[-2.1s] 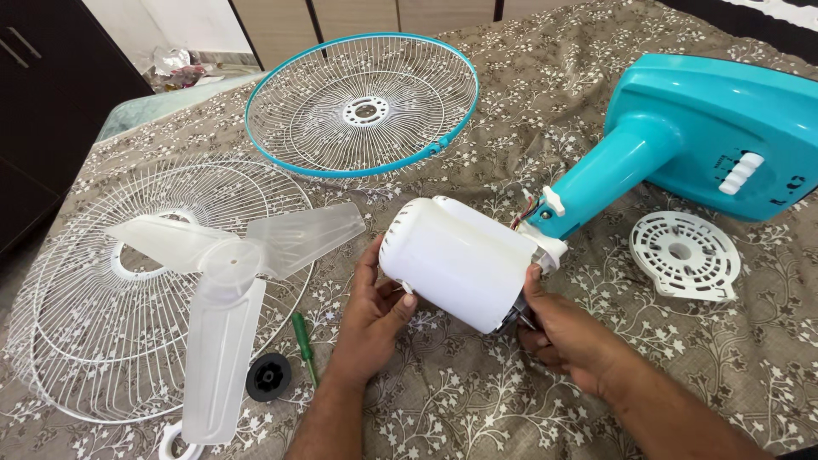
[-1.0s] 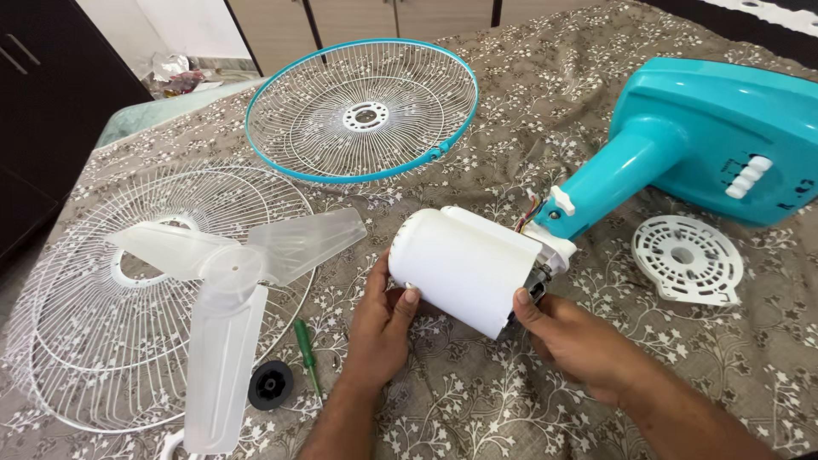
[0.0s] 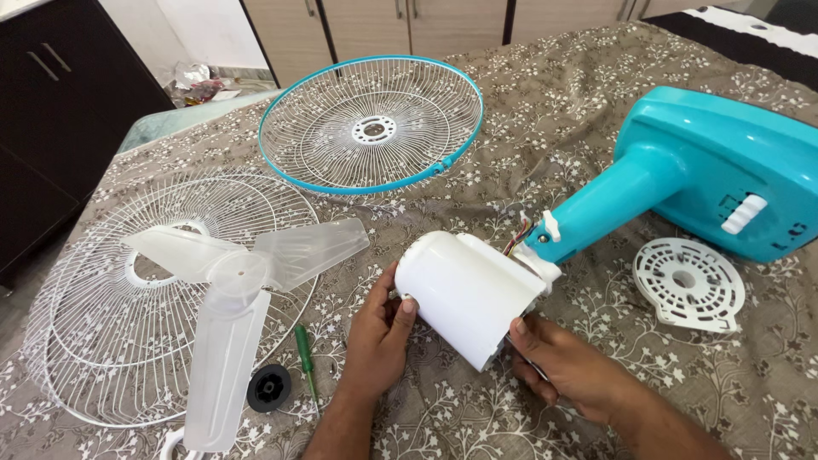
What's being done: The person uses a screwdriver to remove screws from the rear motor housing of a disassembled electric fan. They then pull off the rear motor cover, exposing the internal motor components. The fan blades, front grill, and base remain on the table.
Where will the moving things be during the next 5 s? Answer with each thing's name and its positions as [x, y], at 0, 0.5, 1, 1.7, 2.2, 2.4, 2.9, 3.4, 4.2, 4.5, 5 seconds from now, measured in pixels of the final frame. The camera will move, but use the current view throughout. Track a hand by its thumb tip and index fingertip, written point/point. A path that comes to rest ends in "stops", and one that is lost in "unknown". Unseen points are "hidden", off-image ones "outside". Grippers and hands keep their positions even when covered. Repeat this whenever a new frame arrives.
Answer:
small white oscillation knob: [404, 298] [411, 306] [410, 303] [404, 299] [409, 309] [410, 311] [409, 312] [408, 311] [411, 319] [410, 311] [411, 312]
teal fan body with motor: [658, 172] [672, 171] [672, 171] [678, 176] [670, 176] [672, 174] [668, 177] stops
left hand: [411, 297]/[399, 263] [417, 311]/[402, 306] [411, 300]/[406, 315] [398, 293]/[409, 318] [394, 300]/[405, 319] [409, 312]/[401, 310] [409, 316]/[408, 337] [399, 310]/[403, 333] [414, 321]/[403, 311] [403, 305]/[410, 319] [403, 305]/[416, 321]
right hand: [516, 319]/[502, 335] [542, 314]/[571, 296] [542, 302]/[561, 251] [549, 299]/[561, 258] [548, 300]/[559, 259] [547, 301]/[559, 260] [549, 302]/[559, 261] [547, 303]/[562, 259] [468, 339]/[478, 297] [470, 335]/[477, 298] [480, 329]/[477, 301]

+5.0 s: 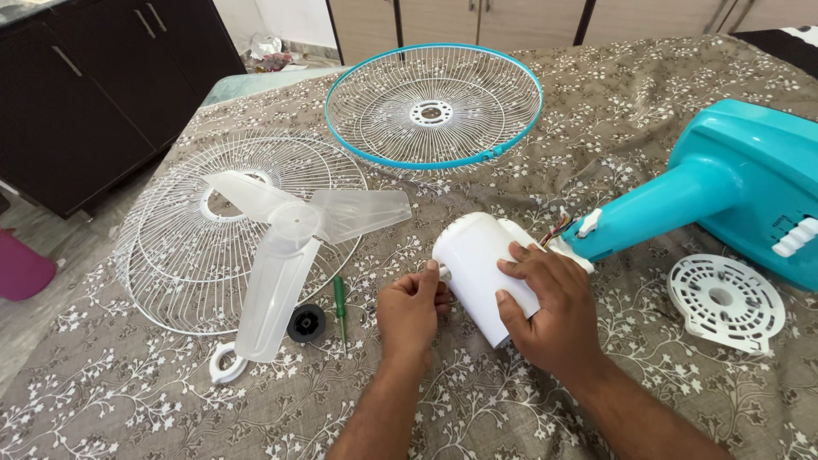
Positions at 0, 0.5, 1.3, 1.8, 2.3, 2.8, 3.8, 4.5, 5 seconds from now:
white plastic motor cover: [486, 272] [485, 275] [491, 273] [491, 270] [491, 269] [493, 266] [496, 266] [505, 271] [487, 218]
small white oscillation knob: [442, 272] [445, 274] [445, 273] [445, 272] [442, 274] [437, 267] [385, 286] stops
teal fan body with motor: [706, 183] [706, 183] [706, 183] [706, 183] [706, 183] [706, 183] [706, 183] [721, 184] [731, 180]
left hand: [436, 267]/[444, 284] [439, 269]/[445, 282] [442, 271]/[434, 262] [436, 266]/[440, 271] [431, 279]/[426, 264] [441, 276]/[439, 273] [469, 297]/[438, 281] [530, 304]/[454, 279] [489, 246]/[432, 234]
right hand: [503, 295]/[504, 269] [504, 294]/[505, 268] [508, 295]/[509, 268] [508, 294]/[511, 266] [509, 292]/[512, 265] [509, 291]/[514, 264] [519, 296]/[526, 261] [544, 334]/[557, 356] [559, 331]/[572, 368]

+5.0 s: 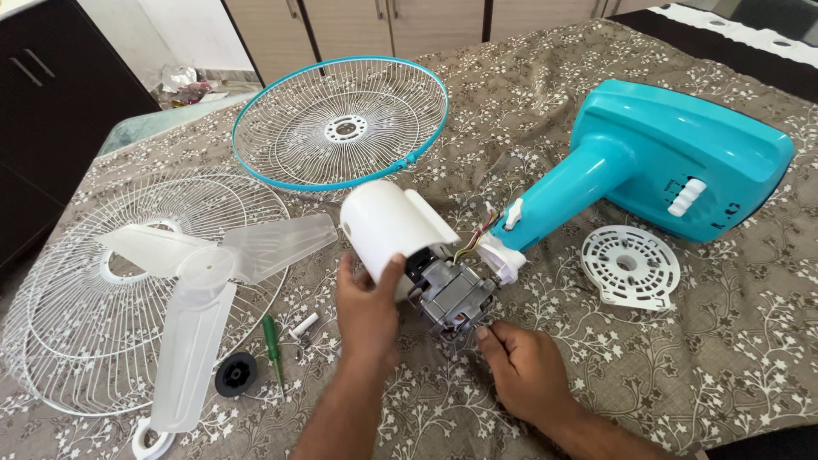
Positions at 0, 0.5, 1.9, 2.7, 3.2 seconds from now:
white plastic motor cover: [394, 234] [447, 193] stops
teal fan body with motor: [605, 160] [600, 148] [605, 154] [649, 185] [640, 191]
left hand: [399, 263]/[347, 258] [411, 207]/[405, 180] [478, 328]/[383, 255] [464, 322]/[387, 255] [465, 320]/[391, 254]
right hand: [482, 332]/[502, 365] [477, 328]/[499, 358] [554, 230]/[536, 232] [554, 230]/[547, 227] [554, 243]/[548, 241]

